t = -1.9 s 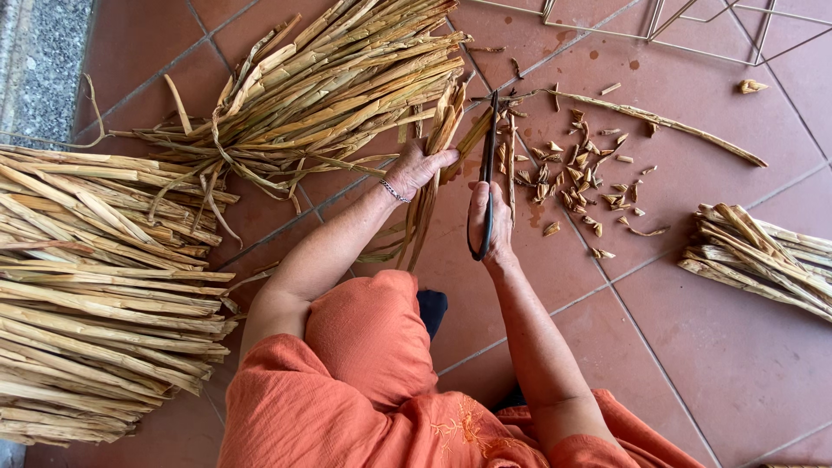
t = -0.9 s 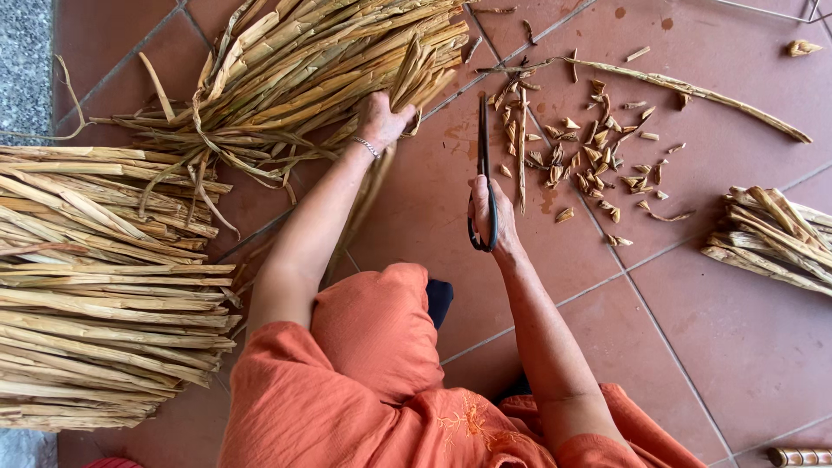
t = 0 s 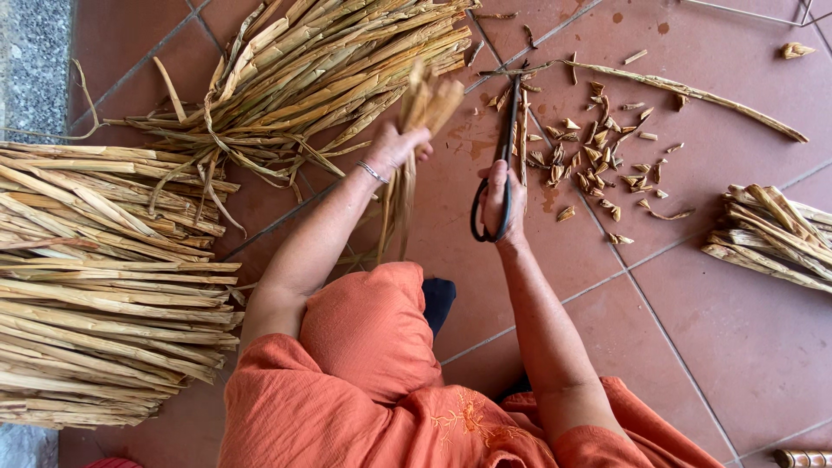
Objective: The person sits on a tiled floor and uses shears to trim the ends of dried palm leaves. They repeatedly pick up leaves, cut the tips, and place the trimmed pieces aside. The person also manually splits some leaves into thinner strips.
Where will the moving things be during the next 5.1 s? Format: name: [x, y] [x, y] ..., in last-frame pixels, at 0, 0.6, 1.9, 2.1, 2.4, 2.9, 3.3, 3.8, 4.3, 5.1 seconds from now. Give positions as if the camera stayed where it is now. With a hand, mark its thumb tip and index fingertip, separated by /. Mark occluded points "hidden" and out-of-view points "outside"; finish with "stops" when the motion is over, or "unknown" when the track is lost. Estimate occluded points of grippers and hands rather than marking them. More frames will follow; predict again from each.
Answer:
black metal shears: [503, 156] [506, 160] [493, 150] [496, 152] [491, 157] [540, 147] [523, 158] [511, 145] [509, 151] [507, 156]
bunch of dried palm leaves: [407, 149] [380, 106] [413, 146] [419, 147] [422, 150] [388, 119] [398, 88] [425, 138] [437, 150] [384, 114]
left hand: [425, 130]/[423, 132] [399, 81]/[396, 73] [433, 136]/[439, 128] [442, 133]/[448, 130] [448, 137]/[446, 138] [410, 96]/[402, 95] [413, 69]/[400, 61] [449, 125]/[445, 122] [466, 145]/[463, 135] [392, 85]/[387, 83]
right hand: [502, 162]/[483, 176] [503, 162]/[486, 178] [495, 159]/[475, 166] [491, 160]/[483, 166] [482, 166]/[481, 173] [539, 148]/[511, 162] [521, 160]/[500, 173] [506, 153]/[494, 156] [507, 158]/[493, 165] [506, 159]/[489, 174]

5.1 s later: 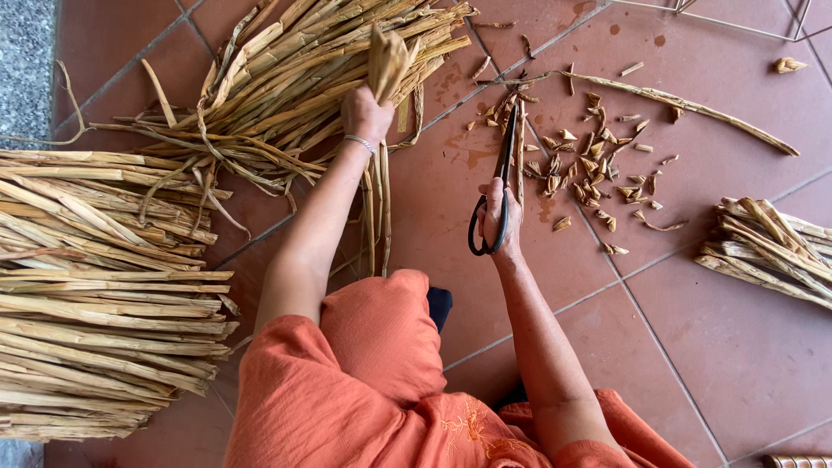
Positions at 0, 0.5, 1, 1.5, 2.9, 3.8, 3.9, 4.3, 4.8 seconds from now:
black metal shears: [501, 177] [490, 178] [474, 180] [472, 178] [501, 169] [506, 194] stops
bunch of dried palm leaves: [377, 130] [380, 132] [350, 159] [388, 156] [404, 169] [446, 181] [450, 179] [462, 172] [550, 94]
left hand: [385, 101]/[380, 99] [398, 113]/[392, 105] [361, 141]/[359, 135] [413, 143]/[411, 133] [430, 156]/[427, 142] [474, 178]/[479, 154] [480, 175]/[484, 155] [505, 186]/[507, 150] [617, 96]/[603, 86]
right hand: [500, 180]/[482, 193] [486, 180]/[473, 194] [453, 188]/[460, 198] [471, 187]/[458, 189] [496, 177]/[477, 185] [503, 157]/[492, 144] [497, 161]/[488, 148] [589, 135]/[602, 81] [742, 137]/[761, 26]

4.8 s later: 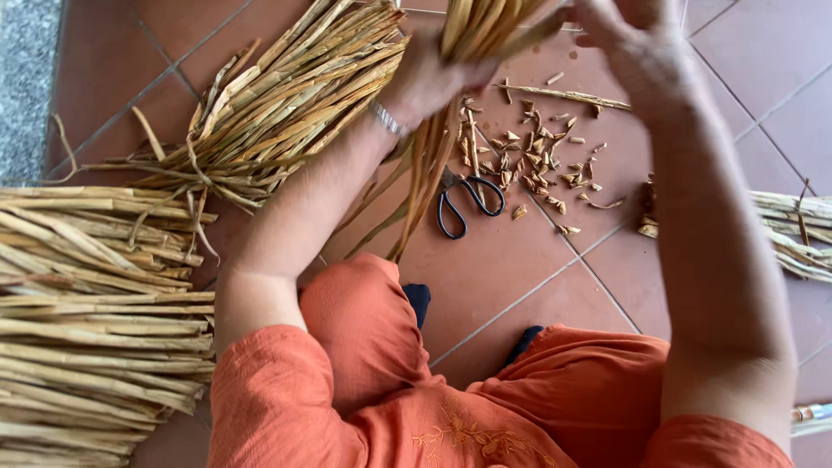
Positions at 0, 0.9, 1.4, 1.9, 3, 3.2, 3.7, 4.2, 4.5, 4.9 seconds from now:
black metal shears: [454, 181] [454, 181] [454, 181] [454, 181] [454, 193] [491, 177] [498, 144] [505, 145] [522, 131] [543, 119]
bunch of dried palm leaves: [449, 78] [418, 34] [457, 164] [483, 141] [424, 114] [417, 108] [419, 109] [419, 106] [425, 112] [426, 115]
left hand: [493, 69]/[486, 67] outside [404, 192]/[406, 203] [477, 171]/[484, 112] [442, 95]/[443, 108] [430, 73]/[438, 104] [437, 81]/[434, 106] [442, 93]/[431, 108] [450, 106]/[435, 114] [457, 118]/[439, 112]
right hand: [544, 48]/outside [560, 75]/[558, 42] [482, 149]/[487, 142] [483, 144]/[484, 122] [460, 207]/[476, 193] [485, 187]/[486, 173] [497, 156]/[487, 138] [497, 160]/[483, 158] [515, 144]/[506, 130] [528, 134]/[518, 127]

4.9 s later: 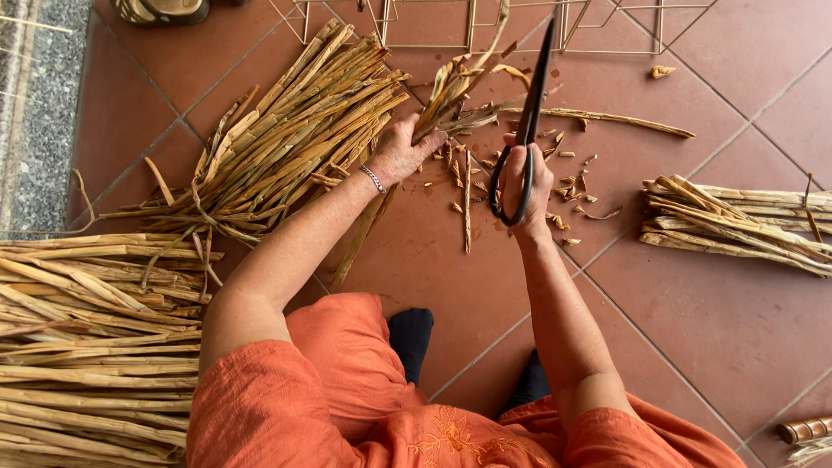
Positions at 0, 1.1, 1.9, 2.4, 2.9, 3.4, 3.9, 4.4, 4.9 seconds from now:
black metal shears: [525, 133] [479, 147] [490, 150] [562, 127] [501, 155] [527, 143] [453, 173] [469, 170] [502, 148]
bunch of dried palm leaves: [416, 137] [402, 133] [402, 135] [391, 121] [375, 120] [369, 117] [360, 118] [357, 126] [363, 132]
left hand: [445, 137]/[429, 133] [427, 127]/[409, 108] [398, 130]/[410, 112] [415, 118]/[410, 103] [396, 103]/[399, 105] [388, 97]/[397, 105] [372, 88]/[387, 93] [376, 97]/[379, 112] [386, 116]/[393, 127]
right hand: [512, 148]/[504, 142] [465, 176]/[489, 145] [484, 184]/[506, 149] [566, 137]/[539, 134] [505, 168]/[484, 153] [525, 152]/[497, 156] [468, 180]/[431, 179] [476, 177]/[445, 184] [509, 162]/[477, 146]

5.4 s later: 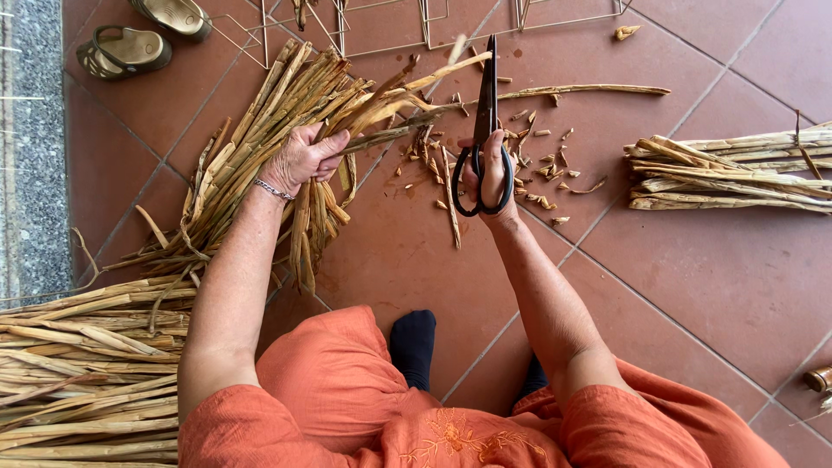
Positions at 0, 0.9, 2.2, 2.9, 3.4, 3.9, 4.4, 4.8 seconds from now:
black metal shears: [485, 130] [439, 198] stops
bunch of dried palm leaves: [325, 149] [330, 118] [753, 166] [777, 166] [780, 166] hidden hidden hidden
small bunch of dried palm leaves: hidden hidden hidden hidden hidden hidden [336, 170] [353, 186]
left hand: [345, 134]/[345, 149] [351, 94]/[351, 110] [441, 158]/[442, 132] [412, 159]/[414, 153] [397, 176]/[401, 171] [335, 126]/[338, 127] [349, 179]/[344, 159] [365, 173]/[372, 170]
right hand: [506, 133]/[463, 145] [431, 223]/[440, 190] [821, 135]/[807, 139] [797, 166]/outside [700, 186]/[690, 154] [599, 231]/[602, 215] [492, 263]/[488, 246] [428, 161]/[427, 157]

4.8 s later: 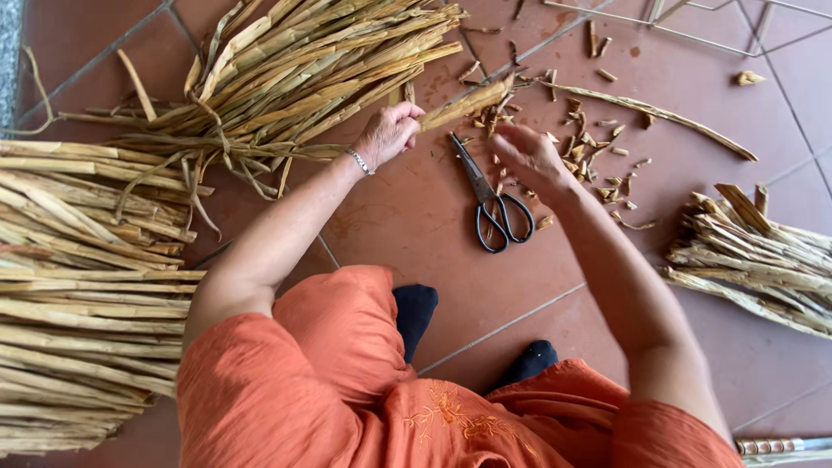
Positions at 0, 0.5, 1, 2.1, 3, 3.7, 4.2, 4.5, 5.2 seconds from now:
black metal shears: [485, 194] [485, 194] [491, 221] [479, 150] [498, 141] [469, 170] [509, 142] [507, 150] [477, 154]
small bunch of dried palm leaves: [397, 130] [407, 154] [421, 165] [409, 118] [400, 120] [386, 108] [410, 129] [418, 136] [430, 126]
left hand: [416, 121]/[422, 119] [460, 149]/[454, 159] [531, 163]/[526, 149] [439, 77]/[441, 78] [422, 66]/[423, 70] [389, 75]/[388, 80] [443, 126]/[438, 115] [452, 131]/[448, 123] [463, 106]/[464, 102]
right hand: [500, 142]/[495, 134] [499, 133]/[504, 129] [484, 215]/[495, 192] [476, 165]/[476, 150] [482, 154]/[479, 154] [463, 182]/[456, 186] [510, 152]/[489, 156] [495, 158]/[494, 154] [467, 170]/[471, 153]

